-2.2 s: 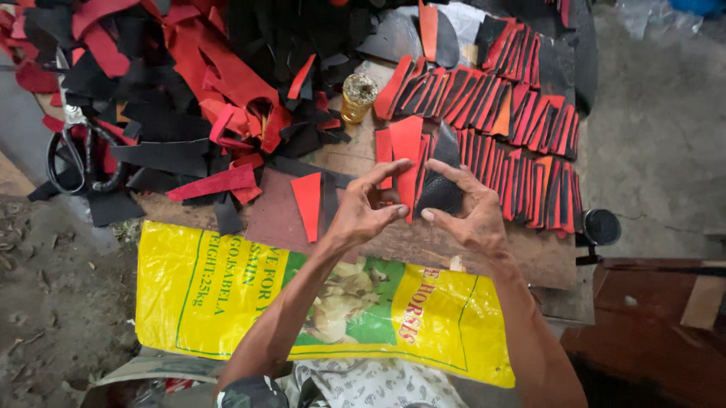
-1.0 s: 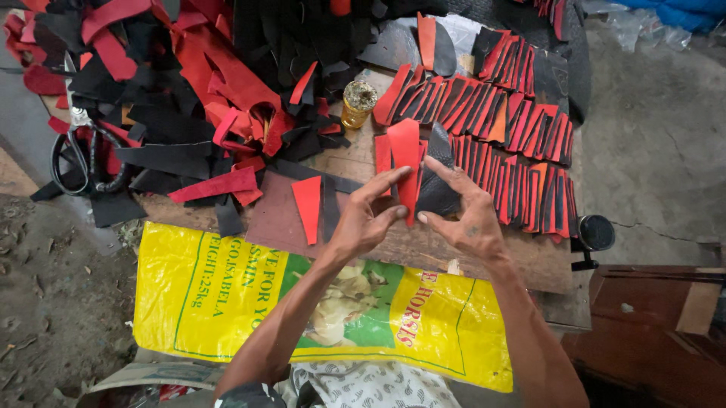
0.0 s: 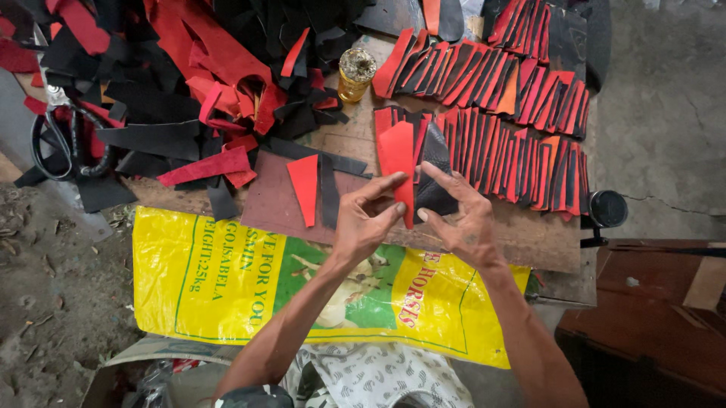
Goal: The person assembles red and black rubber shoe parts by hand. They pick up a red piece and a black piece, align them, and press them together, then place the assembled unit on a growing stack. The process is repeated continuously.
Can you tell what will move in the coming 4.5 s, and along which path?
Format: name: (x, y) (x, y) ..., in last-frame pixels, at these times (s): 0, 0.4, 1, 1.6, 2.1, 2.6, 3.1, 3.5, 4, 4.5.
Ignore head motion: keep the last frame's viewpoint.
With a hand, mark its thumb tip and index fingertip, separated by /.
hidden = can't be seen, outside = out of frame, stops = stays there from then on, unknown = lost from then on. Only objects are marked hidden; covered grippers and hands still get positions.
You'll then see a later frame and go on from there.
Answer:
long red tapered rubber piece: (398, 161) (397, 165) (401, 172) (403, 174) (399, 182) (404, 179) (402, 186) (403, 187) (405, 194) (406, 201)
curved black rubber piece: (436, 172) (437, 173) (432, 181) (432, 185) (431, 188) (430, 195) (432, 196) (432, 197) (430, 204) (431, 210)
right hand: (421, 216)/(426, 165) (422, 216)/(429, 165) (421, 217)/(424, 174) (419, 220)/(426, 178) (418, 219)/(425, 180) (420, 221)/(420, 189) (421, 215)/(424, 185) (421, 218)/(425, 186) (419, 225)/(424, 190) (421, 223)/(427, 192)

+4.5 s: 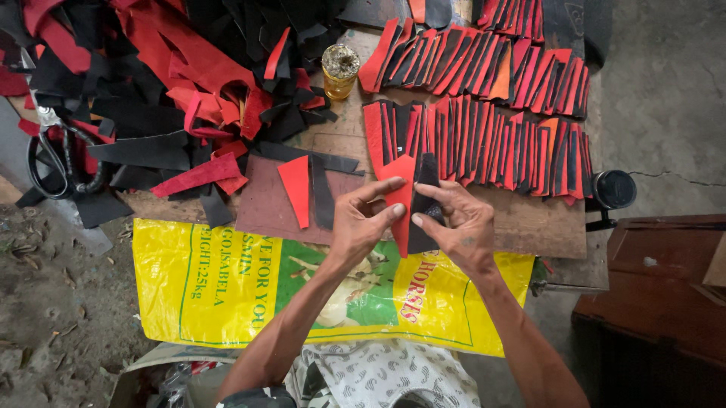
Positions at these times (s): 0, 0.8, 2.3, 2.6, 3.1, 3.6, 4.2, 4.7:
long red tapered rubber piece: (399, 196) (401, 198) (401, 209) (399, 211) (398, 217) (398, 220) stops
curved black rubber piece: (425, 205) (427, 210) (428, 219) (424, 219) (424, 227) (425, 232) stops
left hand: (401, 208)/(400, 180) (401, 208)/(399, 182) (404, 209)/(403, 188) (404, 210)/(402, 191) (405, 208)/(400, 190) (404, 204)/(401, 191) (405, 205)/(402, 193) (404, 205)/(403, 198)
right hand: (416, 219)/(420, 186) (418, 216)/(422, 188) (418, 220)/(421, 190) (420, 216)/(420, 192) (417, 216)/(419, 191) (423, 210)/(425, 189) (421, 207)/(425, 183) (419, 199)/(438, 184)

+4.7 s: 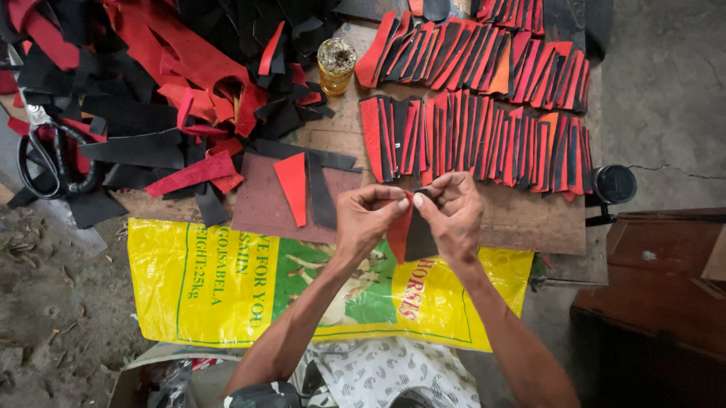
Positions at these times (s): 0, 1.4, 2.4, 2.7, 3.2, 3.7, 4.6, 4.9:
long red tapered rubber piece: (398, 222) (396, 218) (384, 212) (373, 198) (379, 193) (403, 180) outside outside
curved black rubber piece: (421, 229) (421, 229) (409, 218) (401, 203) (409, 198) (425, 191) (488, 12) outside
left hand: (405, 202)/(403, 194) (404, 199)/(393, 187) (396, 196)/(388, 177) (383, 176)/(370, 155) (395, 187)/(386, 165) (400, 205)/(393, 178) (382, 198)/(361, 156) (313, 232)/(294, 207)
right hand: (419, 195)/(438, 179) (414, 204)/(424, 177) (399, 226)/(400, 226) (390, 227)/(391, 228) (403, 232)/(397, 229) (416, 201)/(423, 177) (471, 25)/(480, 3) (444, 11)/outside

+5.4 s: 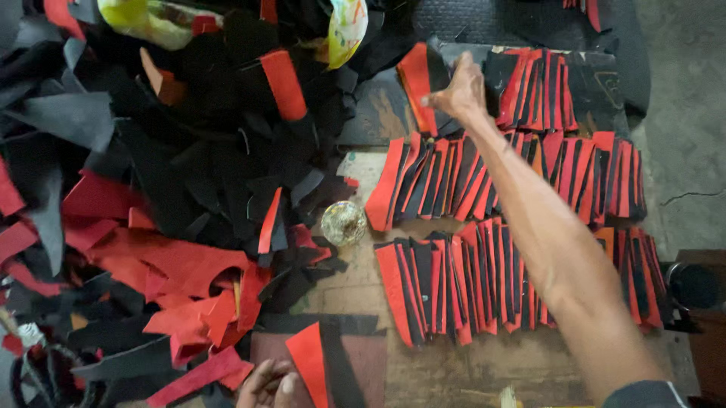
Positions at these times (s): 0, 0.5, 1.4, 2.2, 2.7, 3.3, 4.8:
long red tapered rubber piece: (417, 82) (437, 269) outside outside outside stops
curved black rubber piece: (440, 82) (487, 242) outside (332, 400) outside stops
stack of joined orange-red and black pieces: (427, 95) (470, 229) outside (317, 404) outside stops
short red tapered rubber piece: (309, 358) (309, 358) outside outside outside (363, 407) (405, 392)
narrow black rubber strip: (340, 367) (340, 367) (340, 367) outside outside outside (439, 399)
left hand: (285, 376)/(265, 362) (299, 382)/(249, 367) (338, 371)/(310, 358) outside outside (362, 403)/(337, 381) outside/(400, 376)
right hand: (420, 99)/(456, 64) (483, 232)/(489, 186) outside/(434, 373) (334, 390)/(352, 349) outside outside/(441, 407) outside/(439, 386)

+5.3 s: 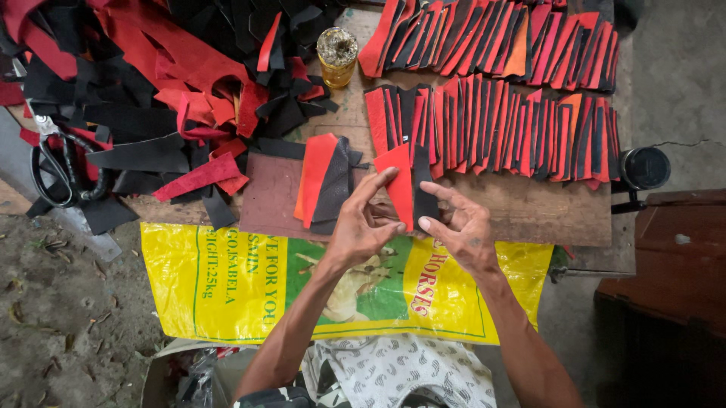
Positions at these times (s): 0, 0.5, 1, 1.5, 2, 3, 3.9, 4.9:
short red tapered rubber piece: (397, 180) (398, 181) (395, 179) (395, 179) (394, 180) (398, 180) (398, 186) (402, 202)
narrow black rubber strip: (423, 190) (424, 190) (425, 186) (426, 187) (426, 188) (428, 189) (427, 199) (423, 218)
left hand: (404, 228)/(394, 168) (403, 228)/(395, 170) (406, 227)/(392, 165) (402, 229)/(394, 165) (402, 221)/(391, 166) (406, 217)/(396, 169) (405, 212)/(395, 179) (407, 215)/(403, 190)
right hand: (422, 221)/(424, 185) (421, 224)/(423, 185) (420, 222)/(426, 183) (419, 223)/(425, 183) (420, 224)/(426, 184) (422, 223)/(427, 191) (425, 219)/(429, 188) (425, 223)/(426, 200)

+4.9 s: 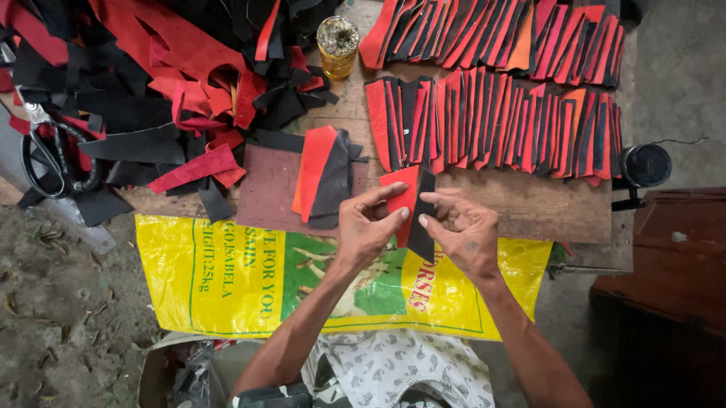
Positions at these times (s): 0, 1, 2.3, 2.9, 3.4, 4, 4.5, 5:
short red tapered rubber piece: (402, 198) (398, 210) (396, 218) (397, 230) (397, 232) (395, 232) (392, 248) (394, 232)
narrow black rubber strip: (423, 215) (417, 226) (409, 235) (417, 242) (418, 245) (414, 241) (415, 256) (417, 244)
right hand: (425, 220)/(426, 197) (419, 217)/(421, 194) (416, 213)/(419, 193) (421, 205)/(421, 193) (424, 206)/(423, 194) (420, 210)/(419, 198) (414, 220)/(419, 186) (419, 210)/(425, 176)

